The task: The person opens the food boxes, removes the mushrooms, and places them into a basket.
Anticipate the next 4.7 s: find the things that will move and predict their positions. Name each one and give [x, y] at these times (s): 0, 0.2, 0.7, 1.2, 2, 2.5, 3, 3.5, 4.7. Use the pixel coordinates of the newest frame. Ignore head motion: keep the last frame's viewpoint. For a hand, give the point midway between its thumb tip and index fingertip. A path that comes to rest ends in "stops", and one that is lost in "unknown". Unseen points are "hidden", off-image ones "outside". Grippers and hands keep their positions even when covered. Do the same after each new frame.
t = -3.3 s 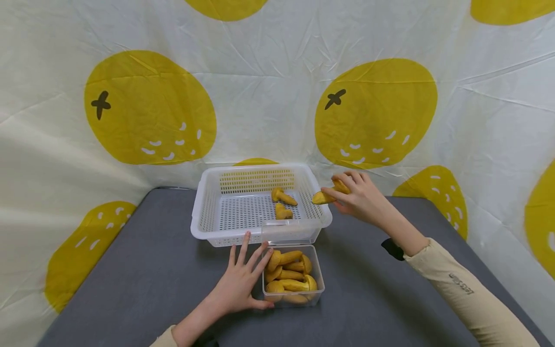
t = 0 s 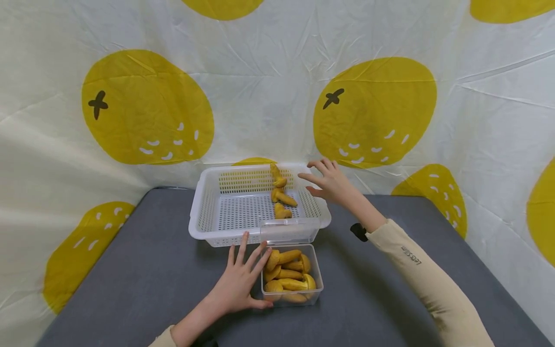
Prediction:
yellow toy mushroom: [282, 258] [282, 258] [282, 258] [282, 258] [282, 258] [282, 258] [273, 260] [275, 262] [315, 245]
right hand: [308, 183] [314, 193] [320, 218] [321, 232] [295, 261] [277, 266] [276, 269] [280, 274] [322, 255]

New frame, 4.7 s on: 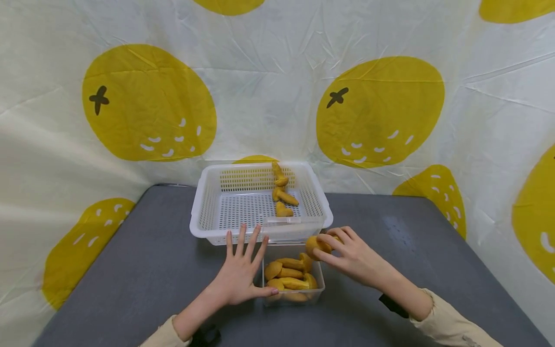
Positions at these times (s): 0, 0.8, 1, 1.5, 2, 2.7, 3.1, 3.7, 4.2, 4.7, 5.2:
yellow toy mushroom: [319, 245] [339, 207] [333, 193] [303, 174] [289, 161] [284, 162] [299, 208] stops
right hand: [326, 255] [344, 213] [337, 201] [309, 179] [293, 163] [290, 159] [295, 163] [320, 180] [332, 211] [310, 254] [292, 269]

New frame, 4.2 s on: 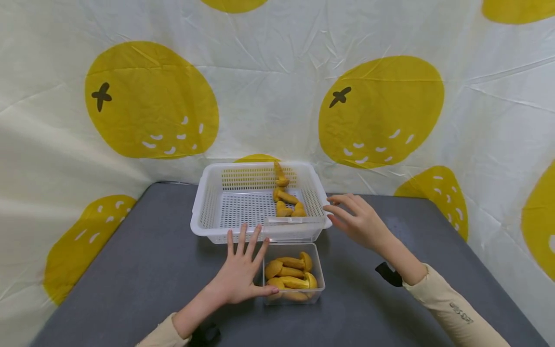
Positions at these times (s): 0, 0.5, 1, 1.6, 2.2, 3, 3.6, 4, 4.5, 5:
yellow toy mushroom: [284, 271] [284, 271] [284, 271] [284, 271] [275, 272] [275, 273] [280, 272] [285, 264] [307, 246] [348, 216]
right hand: [332, 215] [309, 258] [290, 272] [284, 274] [280, 272] [279, 275] [286, 265] [292, 255] [317, 239] [358, 206]

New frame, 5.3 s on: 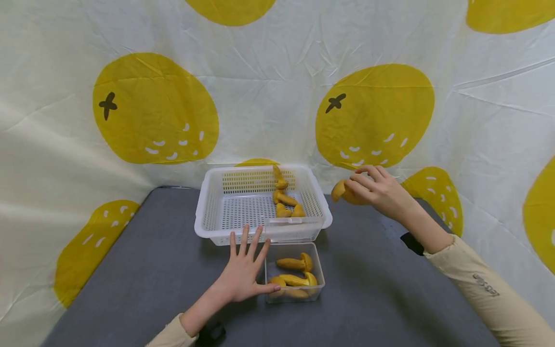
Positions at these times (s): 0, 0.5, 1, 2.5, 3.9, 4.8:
yellow toy mushroom: [348, 193] [323, 169] [296, 167] [253, 203] stops
right hand: [355, 184] [331, 161] [302, 158] [300, 169] [326, 235] [296, 264]

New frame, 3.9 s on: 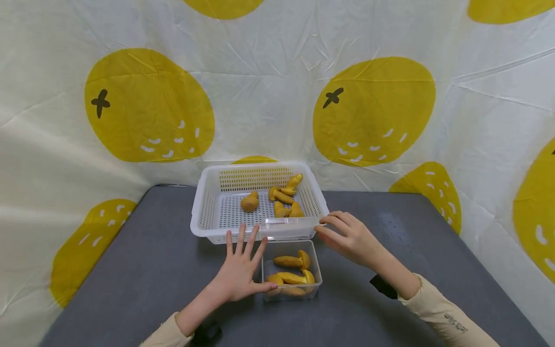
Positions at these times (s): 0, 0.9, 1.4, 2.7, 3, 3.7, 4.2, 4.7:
yellow toy mushroom: [293, 260] [293, 260] [284, 262] [286, 254] [291, 251] [316, 240] [348, 204] [326, 176]
right hand: [323, 234] [292, 263] [286, 265] [290, 258] [294, 256] [322, 247] [349, 210] [327, 180]

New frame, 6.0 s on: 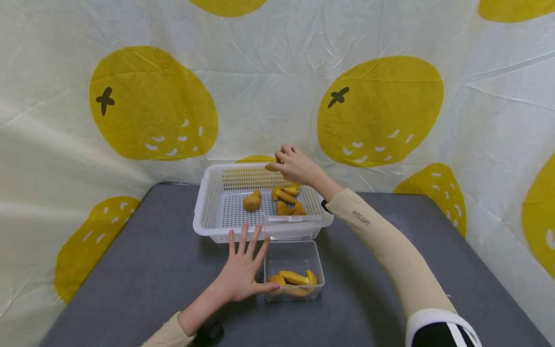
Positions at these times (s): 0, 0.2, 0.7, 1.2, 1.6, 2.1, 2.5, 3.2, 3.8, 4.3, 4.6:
yellow toy mushroom: [277, 166] [275, 167] [264, 218] stops
right hand: [278, 169] [280, 168] [291, 172] [312, 182] [328, 200] [327, 223] [323, 238] [299, 272] [294, 278] stops

